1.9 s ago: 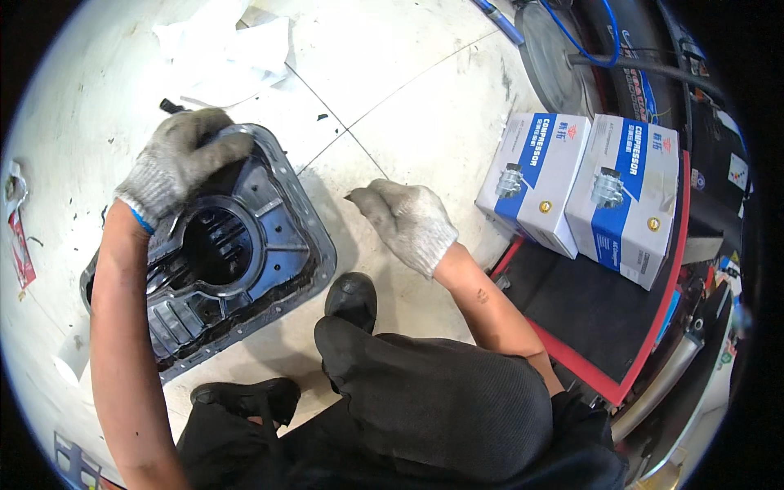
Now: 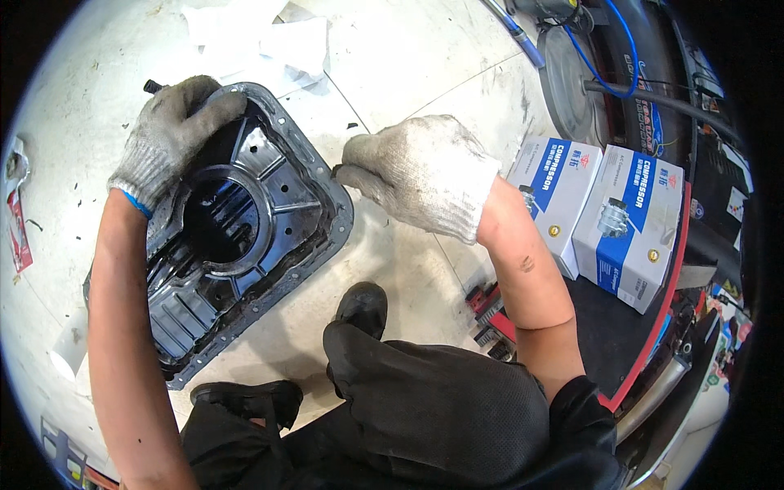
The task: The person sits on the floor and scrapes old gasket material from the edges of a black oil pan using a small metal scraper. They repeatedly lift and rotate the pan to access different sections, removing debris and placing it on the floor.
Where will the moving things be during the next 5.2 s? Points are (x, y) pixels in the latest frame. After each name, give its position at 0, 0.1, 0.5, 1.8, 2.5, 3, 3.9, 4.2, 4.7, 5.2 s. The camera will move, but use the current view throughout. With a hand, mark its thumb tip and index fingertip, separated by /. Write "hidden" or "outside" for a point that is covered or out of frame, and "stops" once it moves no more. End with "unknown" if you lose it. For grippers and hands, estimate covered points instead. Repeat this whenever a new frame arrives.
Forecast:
black oil pan: (216, 238) (215, 238) (216, 239) (221, 240) (222, 241) (222, 242) (225, 241) (223, 242) (224, 244) (232, 239)
small metal scraper: (337, 171) (338, 172) (350, 189) (350, 169) (340, 183) (366, 174) (400, 164) (355, 179) (331, 194) (399, 232)
left hand: (238, 103)/(215, 101) (236, 101)/(217, 100) (227, 102)/(210, 106) (210, 102)/(195, 107) (213, 106)/(190, 108) (212, 106)/(193, 111) (209, 106)/(188, 110) (206, 112)/(185, 116) (210, 119)/(180, 112) (198, 113)/(174, 112)
right hand: (345, 174)/(359, 168) (349, 175)/(362, 171) (358, 202)/(374, 201) (360, 177)/(372, 180) (322, 205)/(357, 198) (326, 267)/(357, 261) (391, 183)/(409, 167) (373, 188)/(380, 183) (327, 215)/(358, 212) (388, 256)/(406, 229)

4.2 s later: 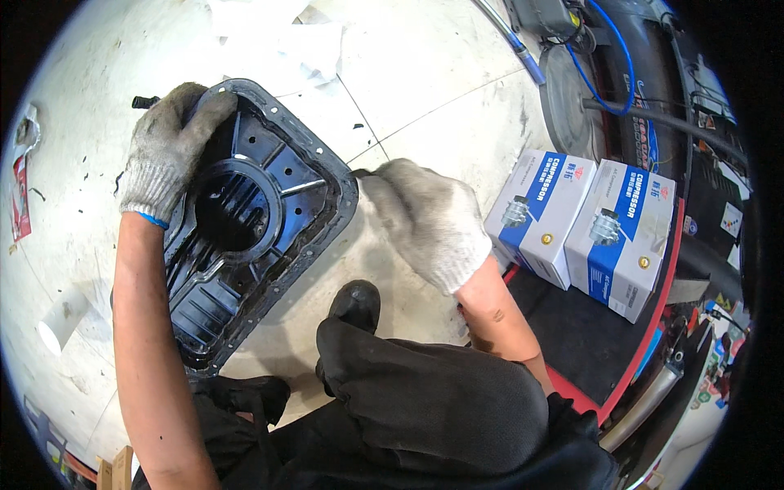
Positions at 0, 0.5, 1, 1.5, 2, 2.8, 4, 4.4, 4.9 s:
black oil pan: (227, 228) (228, 229) (236, 225) (241, 224) (244, 222) (244, 223) (239, 217) stops
small metal scraper: (360, 174) (337, 185) (398, 230) (359, 174) (337, 212) (341, 202) (335, 172) (324, 147) (316, 243)
left hand: (224, 100)/(201, 103) (228, 105)/(197, 98) (217, 99)/(191, 98) (201, 95)/(184, 104) (199, 99)/(176, 108) (190, 102)/(170, 113) (187, 88)/(166, 104) (180, 89)/(163, 105) (179, 88)/(162, 108)
right hand: (377, 183)/(383, 180) (332, 204)/(362, 204) (386, 252)/(404, 228) (365, 186)/(377, 186) (349, 222)/(357, 219) (321, 216)/(353, 222) (349, 187)/(346, 183) (313, 162)/(324, 171) (308, 261)/(328, 261)

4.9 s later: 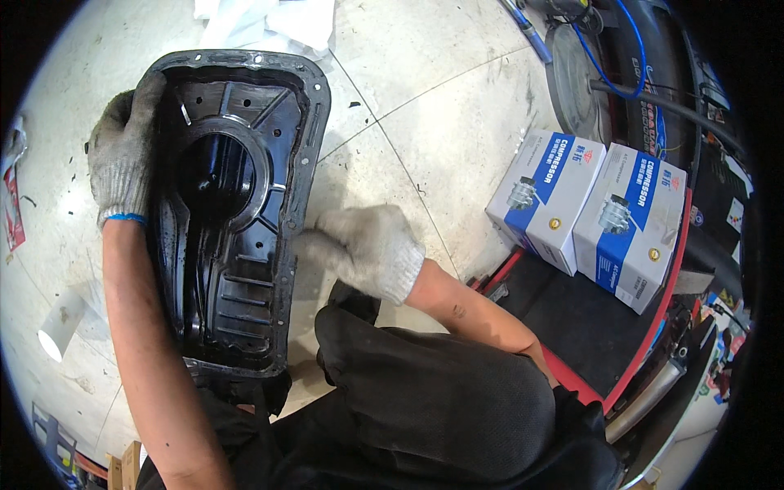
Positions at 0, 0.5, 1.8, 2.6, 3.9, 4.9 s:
black oil pan: (228, 208) (225, 203) (212, 166) (217, 163) (225, 163) (225, 165)
small metal scraper: (309, 232) (365, 167) (294, 183) (373, 159) (293, 155) (289, 205)
left hand: (156, 78)/(143, 101) (147, 83)/(131, 102) (119, 75)/(102, 93) (121, 77)/(108, 91) (122, 79)/(104, 93) (128, 73)/(108, 91)
right hand: (300, 252)/(322, 250) (368, 179)/(384, 178) (281, 199)/(321, 197) (358, 186)/(376, 177) (284, 173)/(318, 171) (276, 219)/(311, 223)

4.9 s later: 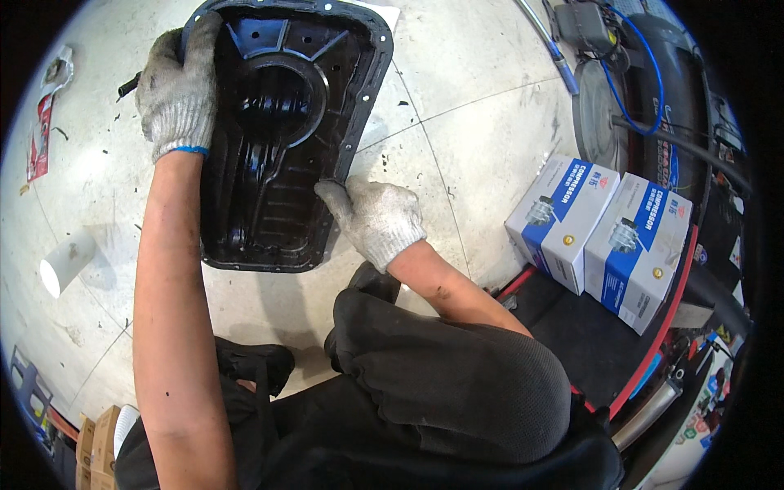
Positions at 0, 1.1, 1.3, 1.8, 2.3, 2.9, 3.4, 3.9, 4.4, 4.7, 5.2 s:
black oil pan: (277, 135) (270, 137) (270, 137) (256, 129) (254, 130) (261, 135) (267, 134) (268, 121) (211, 132) (213, 135) (207, 144)
small metal scraper: (333, 181) (401, 167) (357, 186) (339, 165) (329, 134) (337, 184) (339, 194) (374, 243) (316, 190) (275, 196) (260, 260)
left hand: (213, 22)/(179, 39) (141, 137)/(139, 123) (164, 230)/(177, 223) (150, 240)/(178, 213) (141, 242)/(169, 215) (110, 221)/(132, 212) (102, 215)/(127, 206) (95, 201)/(117, 190) (45, 237)/(69, 225) stops
right hand: (320, 190)/(349, 204) (397, 181)/(401, 173) (366, 200)/(362, 188) (355, 178)/(349, 163) (320, 151)/(339, 153) (321, 200)/(355, 208) (323, 206)/(347, 219) (349, 244)/(357, 238) (330, 196)/(327, 202) (259, 202)/(295, 222) (240, 270)/(280, 271)

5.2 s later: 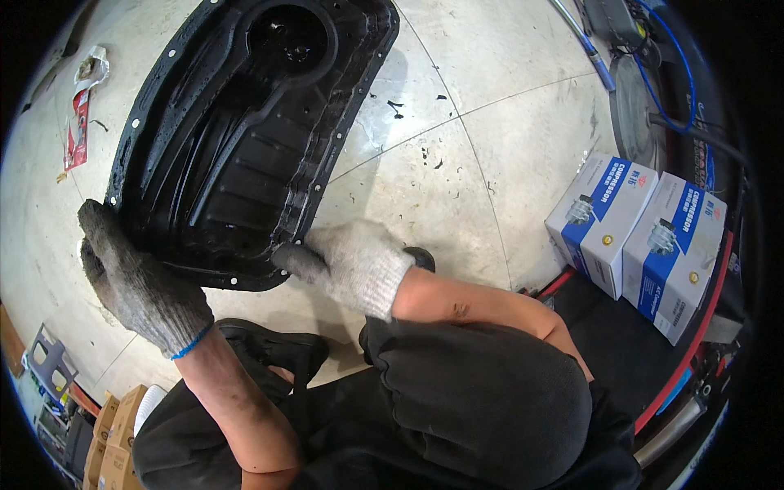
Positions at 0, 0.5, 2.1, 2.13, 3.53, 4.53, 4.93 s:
black oil pan: (245, 127) (233, 128) (245, 101) (245, 102) (261, 100) stops
small metal scraper: (298, 245) (332, 278) (371, 142) (364, 135) (339, 166) (349, 151) (344, 157)
left hand: (83, 213)/(107, 205) (90, 211)/(116, 199) (167, 196)/(192, 181) (170, 196)/(194, 182) (187, 199)/(206, 194) (162, 186)/(182, 189) (158, 183)/(174, 189)
right hand: (277, 253)/(317, 258) (327, 288)/(343, 279) (385, 154)/(386, 148) (382, 145)/(382, 137) (333, 175)/(360, 182) (360, 160)/(374, 163) (349, 165)/(365, 172)

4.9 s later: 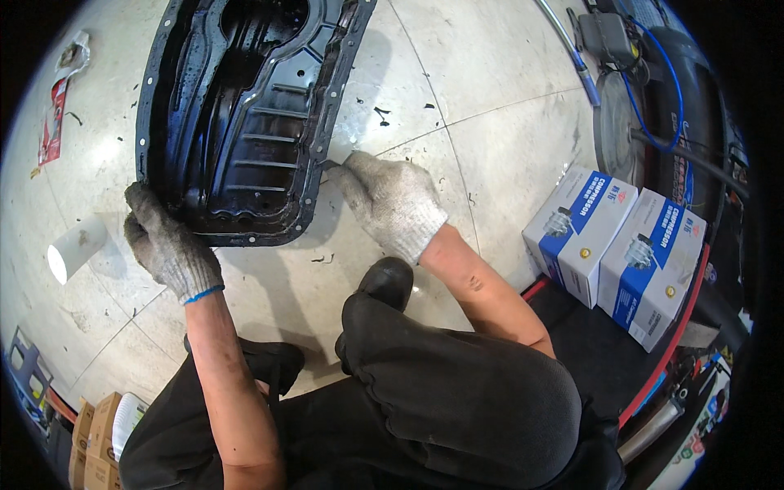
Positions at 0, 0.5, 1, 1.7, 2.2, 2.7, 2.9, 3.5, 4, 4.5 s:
black oil pan: (243, 100) (248, 99) (263, 97) (276, 91) (291, 95) (272, 89) (270, 93) (232, 85) (203, 147) (188, 206)
small metal scraper: (330, 165) (332, 192) (350, 194) (366, 186) (348, 223) (341, 200) (398, 188) (322, 135) (401, 130) (294, 234)
left hand: (131, 187)/(147, 192) (129, 191)/(150, 191) (141, 190)/(158, 193) (166, 189)/(174, 189) (195, 200)/(192, 194) (182, 207)/(182, 202) (175, 205)/(177, 200) (122, 184)/(132, 176) (89, 258)/(106, 240) (73, 314)/(93, 299)
right hand: (335, 175)/(350, 181) (333, 201)/(338, 213) (349, 208)/(347, 214) (366, 192)/(358, 218) (368, 179)/(342, 197) (356, 157)/(336, 172) (410, 144)/(384, 155) (310, 149)/(329, 147) (383, 159)/(412, 127) (314, 239)/(304, 218)

